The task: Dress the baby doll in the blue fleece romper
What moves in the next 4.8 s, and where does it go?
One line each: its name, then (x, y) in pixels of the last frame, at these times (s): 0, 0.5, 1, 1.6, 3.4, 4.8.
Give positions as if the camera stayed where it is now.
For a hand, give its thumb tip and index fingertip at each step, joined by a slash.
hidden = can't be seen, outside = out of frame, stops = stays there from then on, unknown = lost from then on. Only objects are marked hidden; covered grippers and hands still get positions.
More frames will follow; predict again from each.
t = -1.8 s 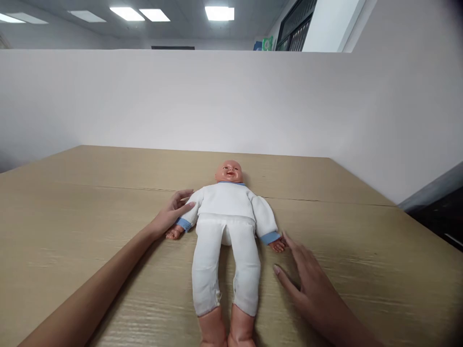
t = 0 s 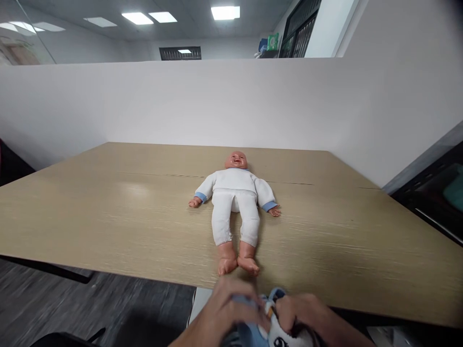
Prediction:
blue fleece romper: (262, 328) (251, 223) (242, 186) (247, 187) (254, 181) (247, 180)
left hand: outside/(269, 328) (252, 222)/(250, 204) (250, 164)/(245, 157) (254, 176)/(249, 175) (239, 171)/(240, 168) (238, 155)/(242, 162)

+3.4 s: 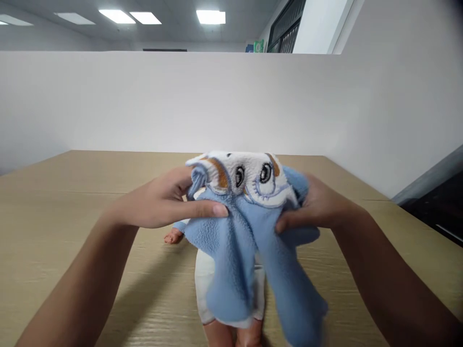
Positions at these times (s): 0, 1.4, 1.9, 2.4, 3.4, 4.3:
blue fleece romper: (252, 227) (240, 225) (243, 220) (249, 250) (234, 308) (221, 315)
left hand: (226, 214)/(228, 203) (223, 183)/(231, 188) (209, 212)/(203, 222) (226, 218)/(221, 223) (211, 280)/(216, 255) (204, 324)/(206, 290)
right hand: (278, 234)/(253, 198) (280, 272)/(226, 208) (282, 230)/(232, 210) (263, 253)/(233, 221) (230, 287)/(226, 284) (219, 312)/(213, 302)

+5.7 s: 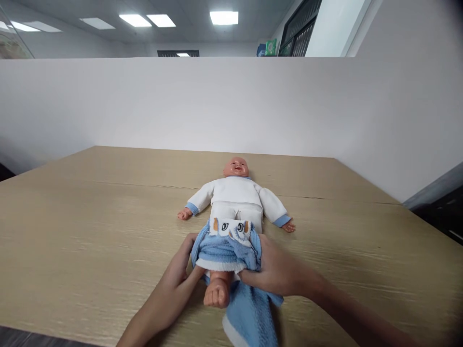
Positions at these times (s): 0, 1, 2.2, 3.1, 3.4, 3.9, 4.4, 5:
blue fleece romper: (233, 263) (249, 280) (264, 270) (270, 276) (263, 269) (264, 268) (256, 261) (258, 284)
left hand: (206, 251)/(209, 233) (245, 271)/(239, 246) (261, 282)/(258, 262) (254, 280)/(262, 273) (257, 278)/(267, 269) (246, 294)/(265, 274) (257, 258)/(263, 254) (261, 269)/(268, 254)
right hand: (237, 276)/(220, 243) (271, 284)/(261, 270) (288, 246)/(270, 233) unknown

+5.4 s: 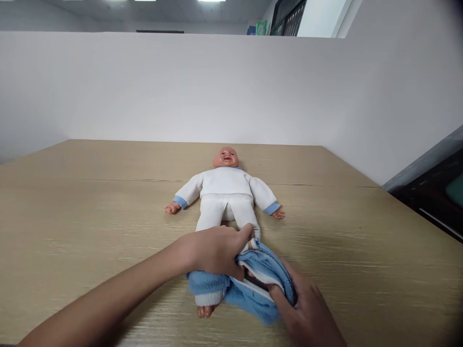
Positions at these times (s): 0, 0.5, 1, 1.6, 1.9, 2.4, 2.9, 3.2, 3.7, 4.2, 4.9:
blue fleece romper: (247, 280) (245, 279) (242, 257) (234, 243) (232, 243) (233, 238) (232, 232) (225, 231) (226, 235) (227, 237) (233, 236)
left hand: (243, 280)/(248, 245) (244, 280)/(255, 241) (249, 267)/(242, 250) (213, 226)/(212, 222) (212, 227)/(210, 228) (207, 207)/(202, 213) (212, 193)/(209, 201) (211, 189)/(209, 197) (207, 194)/(201, 204) (203, 200)/(202, 206) (206, 201)/(203, 205)
right hand: (271, 283)/(266, 259) (266, 285)/(265, 257) (271, 268)/(263, 246) (255, 215)/(254, 214) (254, 212)/(251, 211) (254, 214)/(254, 216) (248, 197)/(247, 200) (249, 197)/(244, 198) (244, 200)/(242, 202) (249, 205)/(243, 206) (261, 208)/(250, 202)

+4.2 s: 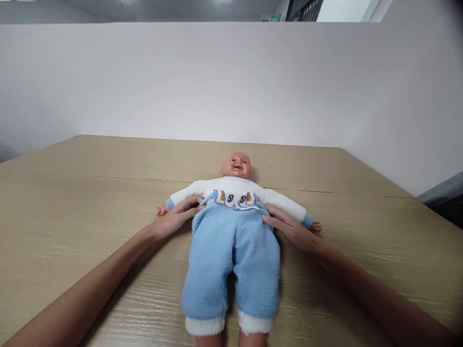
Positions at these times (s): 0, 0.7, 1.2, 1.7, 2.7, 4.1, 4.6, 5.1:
baby doll in white outfit: (234, 217) (234, 217) (239, 215) stops
blue fleece romper: (234, 251) (241, 251) (241, 250) (242, 247) (246, 249) (242, 248) (242, 244) (240, 235)
left hand: (209, 206)/(207, 212) (212, 208)/(208, 211) (208, 223)/(214, 218) (212, 206)/(213, 206) (207, 202)/(210, 203) (206, 195)/(208, 200) (206, 189)/(204, 190) (201, 191)/(201, 188)
right hand: (260, 215)/(253, 214) (274, 220)/(262, 211) (270, 225)/(258, 217) (270, 210)/(259, 207) (273, 203)/(261, 202) (261, 199)/(256, 195) (259, 188)/(257, 191) (211, 180)/(205, 180)

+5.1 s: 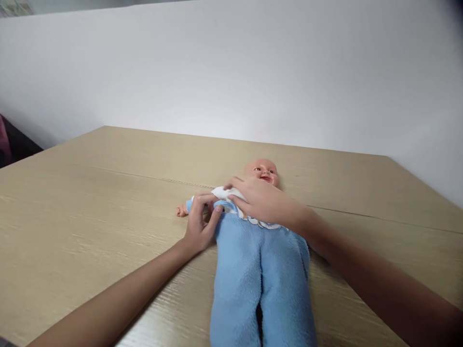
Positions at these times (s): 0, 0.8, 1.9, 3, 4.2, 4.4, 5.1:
blue fleece romper: (262, 267) (260, 268) (257, 271) (254, 261) (256, 261) (257, 263) (257, 269)
left hand: (219, 206)/(220, 203) (216, 217)/(218, 208) (217, 194)/(215, 200) (242, 180)/(243, 185) (217, 222)/(220, 215) (217, 215)/(218, 215) (259, 202)/(257, 200)
right hand: (231, 194)/(225, 192) (231, 189)/(216, 182) (238, 199)/(248, 203) (249, 192)/(257, 200) (258, 201)/(272, 206) (257, 202)/(273, 208) (319, 249)/(320, 220)

